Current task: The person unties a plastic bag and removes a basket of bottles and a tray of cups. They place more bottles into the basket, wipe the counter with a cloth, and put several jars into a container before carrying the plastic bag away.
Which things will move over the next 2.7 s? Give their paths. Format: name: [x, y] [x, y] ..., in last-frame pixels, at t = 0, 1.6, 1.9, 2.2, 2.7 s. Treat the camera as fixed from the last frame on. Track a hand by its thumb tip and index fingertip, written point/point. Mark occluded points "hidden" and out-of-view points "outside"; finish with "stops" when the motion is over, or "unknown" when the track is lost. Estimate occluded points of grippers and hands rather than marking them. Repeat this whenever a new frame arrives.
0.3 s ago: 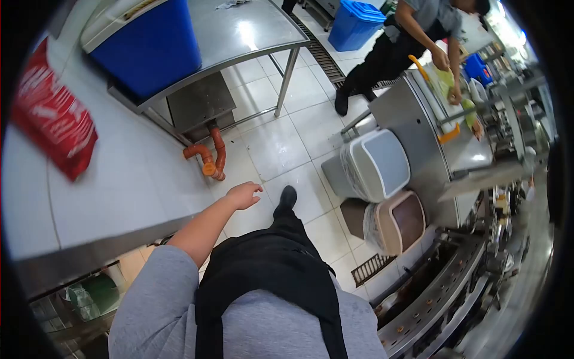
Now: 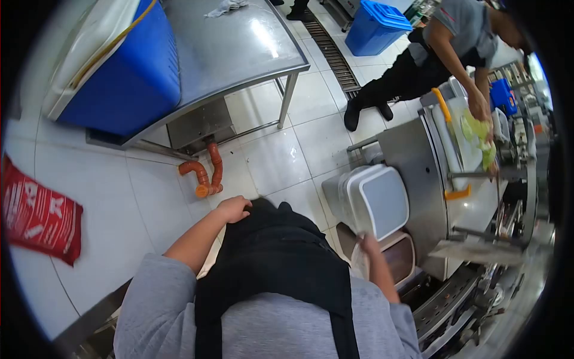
left hand: [247, 211]/[249, 203] [329, 1]/outside outside stops
right hand: [357, 235]/[360, 232] outside [444, 23]/[446, 22] [454, 52]/[457, 52] [453, 62]/[454, 66]

